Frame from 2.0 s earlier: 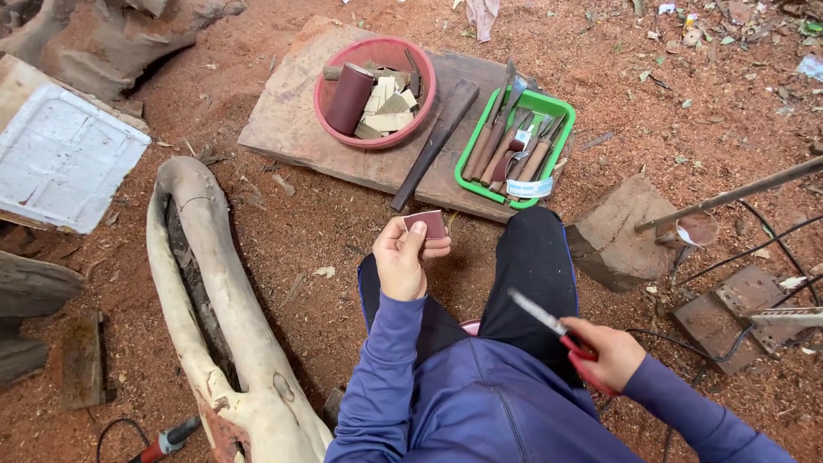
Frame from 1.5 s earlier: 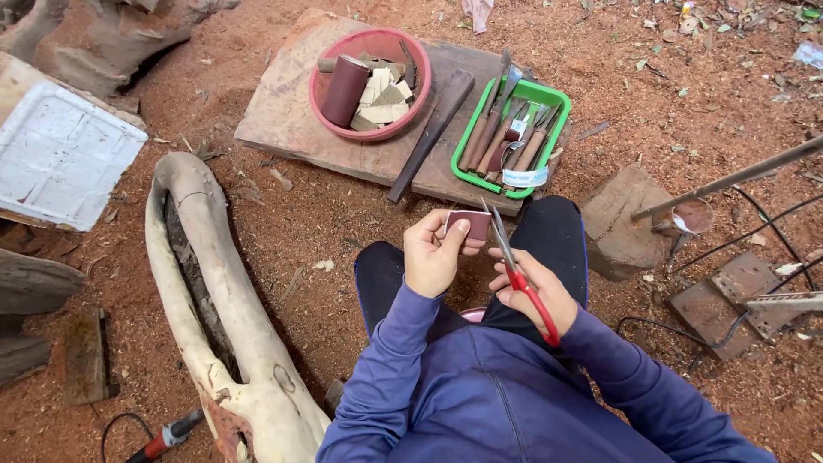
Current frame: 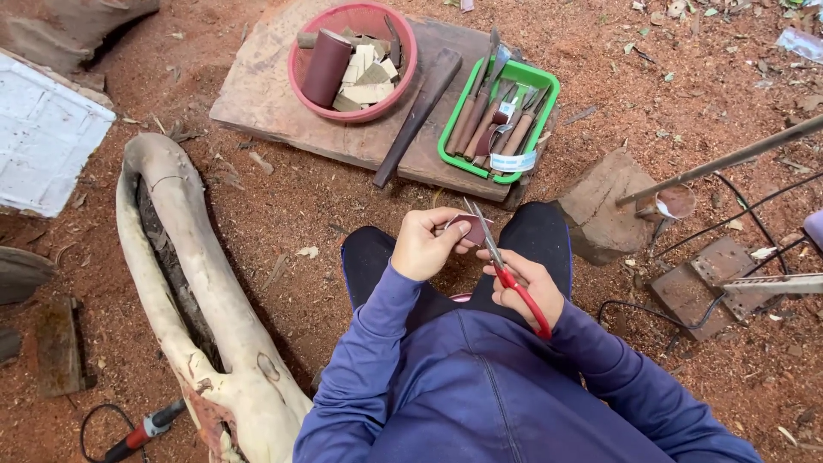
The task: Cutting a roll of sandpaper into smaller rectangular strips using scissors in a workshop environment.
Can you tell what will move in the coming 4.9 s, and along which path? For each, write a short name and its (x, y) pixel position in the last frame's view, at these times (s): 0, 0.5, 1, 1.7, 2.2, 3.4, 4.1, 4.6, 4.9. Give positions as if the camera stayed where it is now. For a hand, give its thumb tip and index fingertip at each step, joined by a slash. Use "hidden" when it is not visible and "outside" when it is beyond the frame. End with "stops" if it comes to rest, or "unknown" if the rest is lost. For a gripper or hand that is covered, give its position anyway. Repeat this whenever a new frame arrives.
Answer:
red-handled scissors: (502, 270) (500, 271) (500, 271) (496, 269) (496, 272) (495, 249) (478, 273) (483, 275) (471, 278)
maroon sandpaper strip: (468, 229) (467, 229) (468, 230) (466, 242) (475, 250) (447, 240) (455, 226) (457, 230) (416, 208)
left hand: (466, 223)/(473, 215) (466, 222)/(472, 214) (466, 223)/(470, 215) (460, 234)/(459, 225) (468, 256)/(469, 256) (443, 247)/(440, 246) (451, 237)/(446, 236) (454, 239)/(451, 240) (417, 219)/(411, 218)
right hand: (493, 294)/(480, 256) (493, 296)/(479, 254) (492, 295)/(478, 256) (495, 301)/(475, 261) (489, 294)/(483, 251) (475, 263)/(475, 229) (462, 294)/(454, 255) (481, 296)/(460, 265) (468, 309)/(451, 273)

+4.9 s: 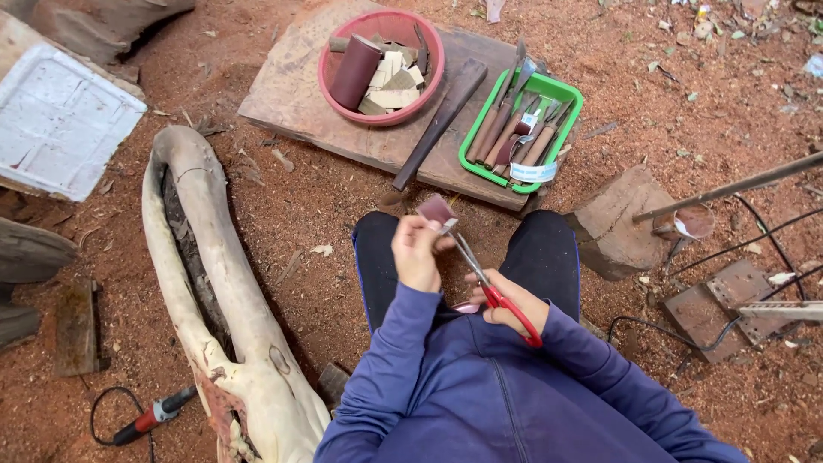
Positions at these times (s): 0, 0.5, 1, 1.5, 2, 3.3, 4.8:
red-handled scissors: (486, 284) (525, 222) (523, 216) (511, 190) (505, 188) (580, 170) (571, 196)
maroon sandpaper strip: (436, 212) (485, 225) (493, 223) (480, 197) (479, 188) (439, 145) (452, 149)
maroon sandpaper strip: (532, 172) (532, 172) (532, 172) (532, 172) (532, 172) (532, 172) (523, 196)
left hand: (436, 223)/(431, 222) (493, 239)/(481, 205) (490, 245)/(485, 220) (484, 216)/(471, 197) (464, 191)/(470, 199) (440, 163)/(425, 146) (524, 193)/(525, 201)
right hand: (481, 315)/(466, 278) (501, 234)/(512, 207) (509, 226)/(516, 195) (490, 200)/(504, 171) (495, 198)/(503, 170) (553, 173)/(578, 156) (534, 213)/(553, 179)

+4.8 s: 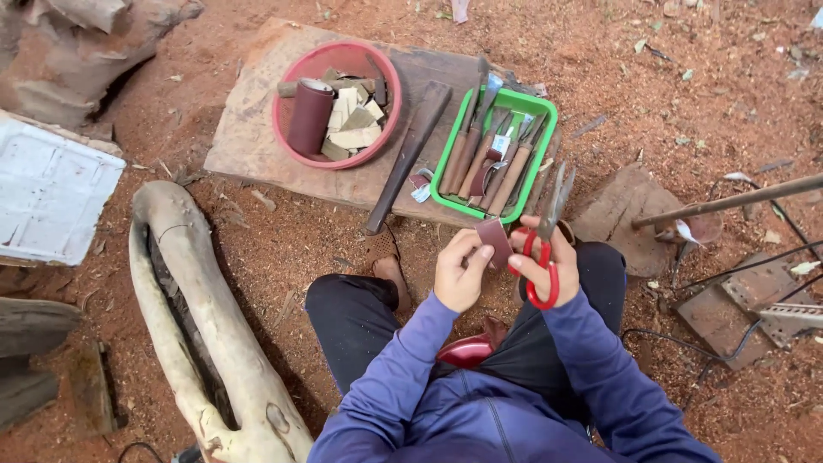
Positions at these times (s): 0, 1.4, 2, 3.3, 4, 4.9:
red-handled scissors: (544, 238) (578, 274) (567, 280) (549, 301) (530, 308) (493, 324)
maroon sandpaper strip: (494, 239) (492, 287) (497, 320) (499, 306) (456, 270) (461, 279)
left hand: (488, 246)/(491, 254) (456, 290)/(455, 273) (465, 318)/(468, 312) (484, 309)/(486, 304) (453, 272)/(447, 271) (460, 278)/(454, 278)
right hand: (506, 260)/(523, 220) (529, 298)/(555, 250) (523, 309)/(544, 261) (515, 322)/(529, 280) (509, 330)/(510, 284) (482, 350)/(466, 301)

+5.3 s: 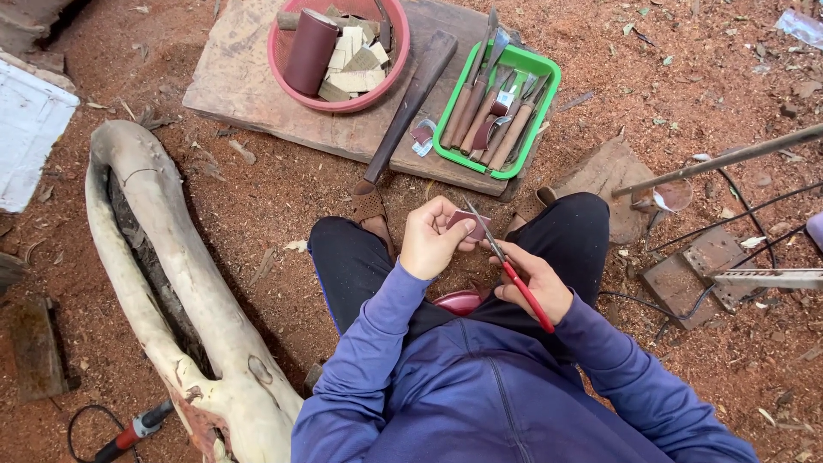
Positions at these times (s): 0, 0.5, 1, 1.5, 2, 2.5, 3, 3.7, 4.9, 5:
red-handled scissors: (505, 264) (504, 265) (505, 265) (509, 265) (510, 262) (510, 267) (549, 237) (531, 233) (481, 273) (476, 274)
maroon sandpaper strip: (468, 225) (466, 225) (472, 227) (480, 236) (486, 241) (494, 249) (502, 260) (479, 241) (445, 211) (451, 211)
left hand: (473, 221)/(468, 220) (473, 219)/(469, 216) (475, 220)/(471, 217) (481, 232)/(473, 237) (476, 235)/(476, 232) (485, 250)/(485, 250) (499, 271)/(493, 257) (474, 246)/(472, 245) (440, 217)/(434, 218) (451, 219)/(445, 220)
right hand: (496, 288)/(482, 238) (503, 298)/(482, 242) (503, 298)/(486, 242) (501, 300)/(490, 242) (508, 297)/(492, 252) (497, 292)/(492, 245) (514, 255)/(541, 211) (501, 250)/(511, 206) (470, 302)/(460, 248) (464, 302)/(455, 246)

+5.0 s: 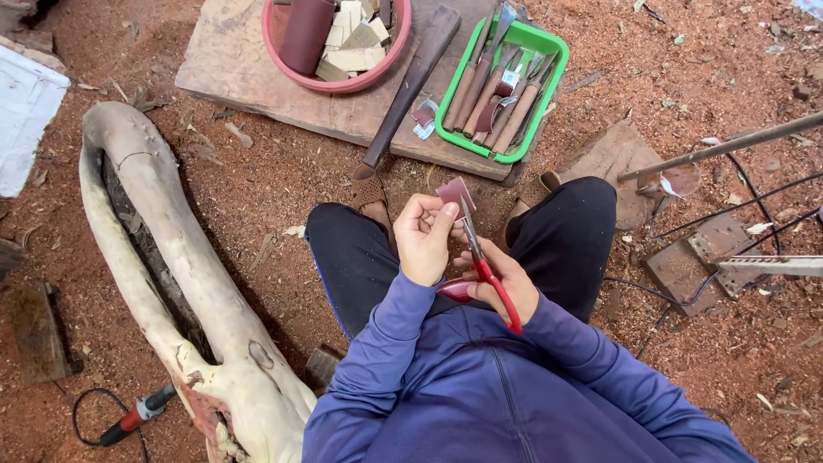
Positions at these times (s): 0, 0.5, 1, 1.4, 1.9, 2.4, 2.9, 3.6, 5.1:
red-handled scissors: (480, 261) (483, 260) (483, 259) (482, 262) (488, 260) (516, 221) (530, 211) (557, 182) (562, 174)
maroon sandpaper strip: (454, 197) (462, 208) (462, 210) (456, 214) (424, 211) (473, 232) (486, 233) (354, 115) (376, 110)
left hand: (454, 205)/(448, 205) (460, 212)/(457, 214) (462, 214)/(457, 217) (453, 218)/(451, 222) (424, 215)/(418, 219) (481, 243)/(467, 215) (483, 260)/(477, 228) (367, 114)/(360, 110) (487, 116)/(481, 117)
right hand: (467, 289)/(458, 232) (471, 287)/(460, 232) (479, 288)/(461, 233) (477, 281)/(457, 237) (475, 284)/(466, 254) (485, 246)/(501, 207) (498, 230)/(513, 194) (527, 198)/(538, 166) (531, 187)/(546, 159)

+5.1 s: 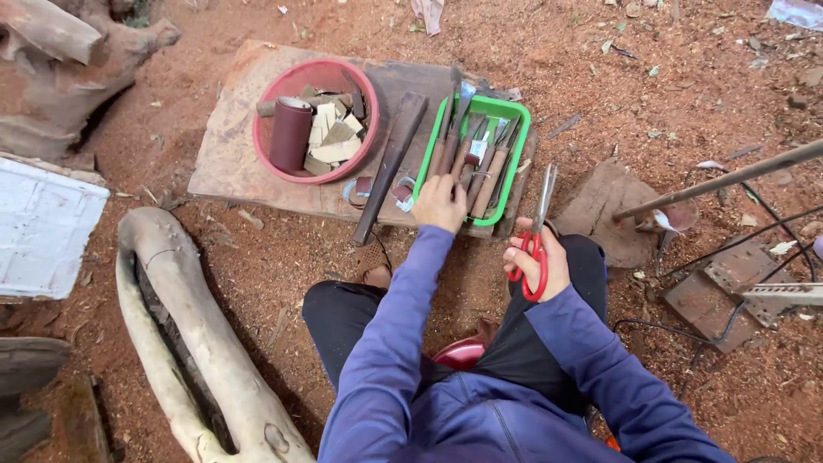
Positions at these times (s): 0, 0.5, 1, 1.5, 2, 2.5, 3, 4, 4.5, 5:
red-handled scissors: (536, 234) (523, 260) (534, 280) (531, 289) (512, 298) (512, 281) (517, 297) (503, 286) (477, 322) (473, 323)
maroon sandpaper strip: (464, 180) (477, 290) (475, 310) (470, 305) (484, 341) (478, 323) (468, 317) (457, 307) (431, 287) (427, 295)
left hand: (460, 185)/(454, 188) (465, 314)/(443, 261) (455, 313)/(450, 295) (448, 299)/(449, 292) (472, 340)/(473, 326) (471, 328)/(467, 321) (464, 316)/(457, 303) (464, 302)/(459, 293) (435, 276)/(430, 272) (437, 283)/(435, 276)
right hand: (508, 251)/(519, 221) (494, 297)/(497, 246) (503, 311)/(506, 260) (496, 312)/(509, 266) (486, 323)/(493, 266) (494, 315)/(486, 264) (484, 320)/(503, 268) (476, 309)/(485, 261) (470, 349)/(450, 294) (470, 355)/(450, 306)

